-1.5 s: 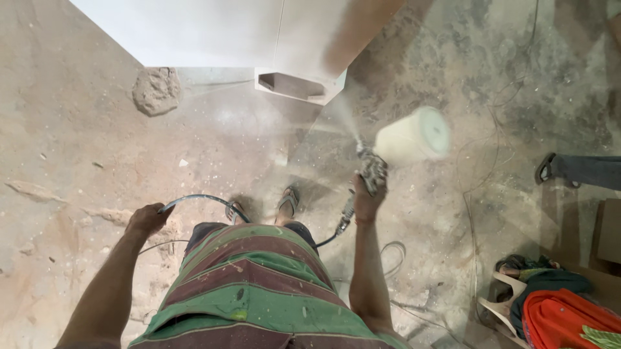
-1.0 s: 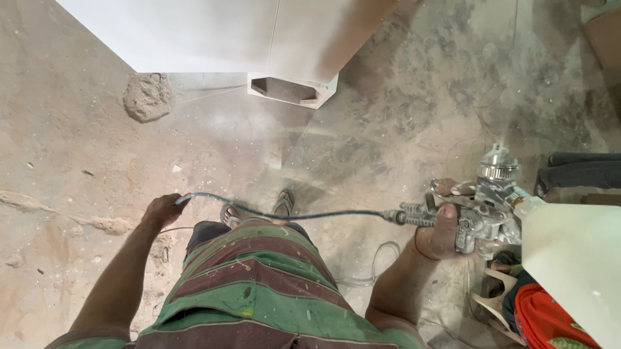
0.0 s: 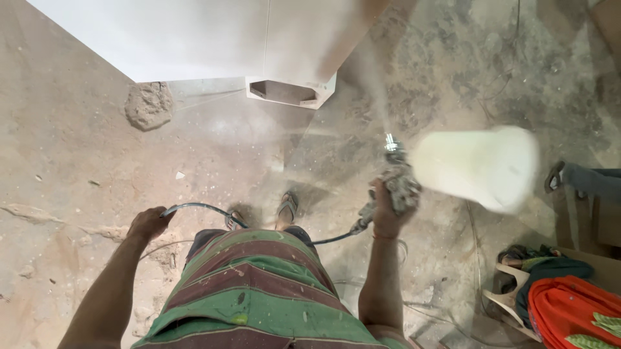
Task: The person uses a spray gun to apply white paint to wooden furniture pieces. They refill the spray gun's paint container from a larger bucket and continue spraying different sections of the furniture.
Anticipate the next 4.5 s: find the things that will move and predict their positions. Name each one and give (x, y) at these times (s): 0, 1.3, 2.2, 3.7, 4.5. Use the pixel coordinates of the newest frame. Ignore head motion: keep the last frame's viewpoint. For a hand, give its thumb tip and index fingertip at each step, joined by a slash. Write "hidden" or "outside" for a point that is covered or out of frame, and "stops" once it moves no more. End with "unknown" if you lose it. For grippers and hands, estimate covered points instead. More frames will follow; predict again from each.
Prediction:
spray gun with white paint cup: (432, 173) (428, 175) (374, 146) (375, 141) (498, 231)
long dark air hose: (204, 206) (203, 204) (199, 210) (208, 214) (243, 209)
left hand: (181, 204)/(172, 216) (181, 203)/(172, 215) (176, 212)/(169, 226) (185, 216)/(176, 227) (207, 190)/(196, 199)
right hand: (378, 180)/(394, 174) (376, 186)/(393, 179) (344, 167)/(355, 159) (347, 161)/(357, 155) (480, 259)/(474, 207)

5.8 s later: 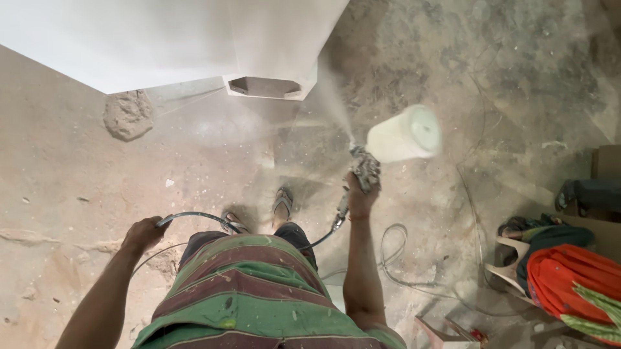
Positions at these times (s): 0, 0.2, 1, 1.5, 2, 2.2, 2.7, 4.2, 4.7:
spray gun with white paint cup: (384, 149) (433, 181) (565, 166) (528, 91) outside outside outside outside (391, 17)
long dark air hose: (199, 214) (202, 211) (286, 174) (274, 177) (293, 137) (317, 143) (389, 155) (390, 129) (352, 131)
left hand: (176, 216)/(168, 228) (184, 207)/(174, 218) (254, 179)/(244, 189) (274, 185)/(257, 194) (291, 143)/(285, 165) (318, 149)/(313, 166) (396, 165)/(395, 167) (394, 129)/(391, 138) (355, 132)/(351, 141)
right hand: (349, 171)/(358, 164) (418, 208)/(409, 181) (520, 182)/(527, 149) (473, 120)/(493, 96) (477, 24)/outside (474, 5)/outside outside (401, 24)/(397, 8) (379, 47)/(375, 34)

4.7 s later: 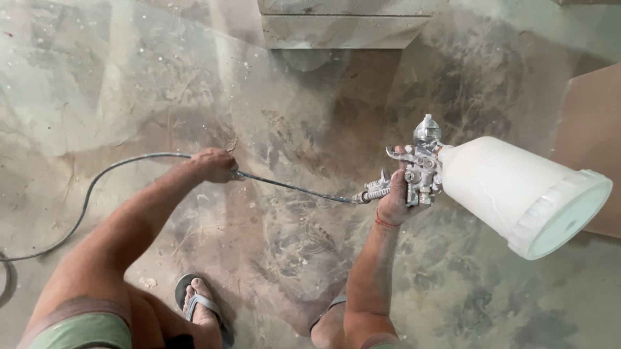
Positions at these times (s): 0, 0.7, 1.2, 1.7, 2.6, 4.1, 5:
spray gun with white paint cup: (475, 181) (370, 182) (425, 182) (470, 193) (430, 184) (461, 189) outside
long dark air hose: (247, 175) (132, 161) (213, 184) (228, 177) (241, 205) (241, 199) (255, 236)
left hand: (243, 180)/(230, 176) (199, 196)/(181, 193) (207, 186)/(188, 188) (219, 181)/(203, 182) (232, 204)/(220, 199) (229, 203)/(220, 193) (236, 233)/(231, 234)
right hand: (401, 170)/(429, 156) (315, 184)/(335, 165) (370, 170)/(401, 160) (416, 169)/(444, 169) (360, 193)/(384, 173) (388, 190)/(418, 170) (512, 174)/(560, 156)

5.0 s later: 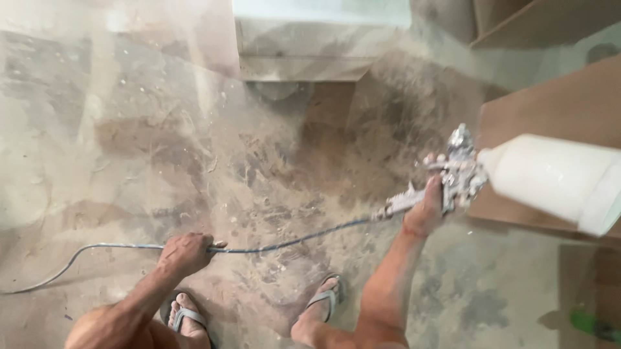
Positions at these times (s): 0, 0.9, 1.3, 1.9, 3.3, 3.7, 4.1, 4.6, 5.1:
spray gun with white paint cup: (509, 176) (403, 155) hidden hidden hidden hidden outside outside outside
long dark air hose: (233, 250) (32, 347) (26, 332) (43, 277) outside stops
left hand: (215, 248)/(210, 249) outside outside outside outside unknown
right hand: (437, 181)/(467, 167) (333, 211)/(338, 198) unknown

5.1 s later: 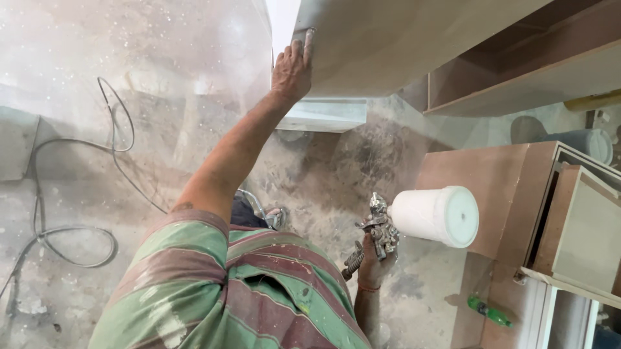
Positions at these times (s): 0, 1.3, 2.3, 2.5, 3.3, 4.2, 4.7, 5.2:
spray gun with white paint cup: (412, 217) (409, 212) (399, 216) (403, 211) (405, 207) (407, 205) (412, 179) (418, 132)
left hand: (309, 62)/(309, 23) (312, 23)/(317, 35) (315, 61)/(315, 68) (308, 38)/(312, 40) (310, 44)/(309, 33) (307, 34)/(302, 20) (368, 93)/(363, 89) (249, 192)/(242, 187)
right hand: (368, 235)/(381, 222) (367, 231)/(379, 219) (362, 236)/(371, 227) (364, 234)/(374, 222) (370, 230)/(381, 216) (373, 227)/(386, 214) (378, 204)/(387, 194) (385, 168)/(391, 149)

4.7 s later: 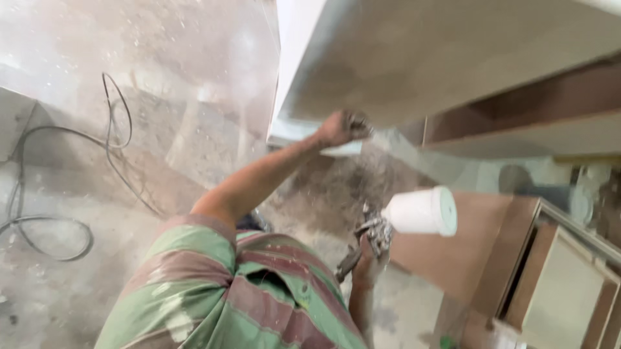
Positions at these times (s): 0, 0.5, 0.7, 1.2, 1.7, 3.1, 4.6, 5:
spray gun with white paint cup: (400, 217) (411, 176) (390, 154) (327, 168) (280, 215) outside (216, 301) (250, 286)
left hand: (369, 133)/(365, 128) (243, 208)/(236, 203) (209, 249)/(205, 250) (230, 312)/(223, 315) outside outside outside/(166, 336) (277, 326)/(203, 302)
right hand: (365, 237)/(375, 228) (376, 205)/(383, 188) (368, 194)/(369, 179) (326, 210)/(323, 199) (288, 255)/(285, 242) (250, 272)/(233, 262) (248, 319)/(242, 305) (255, 312)/(247, 304)

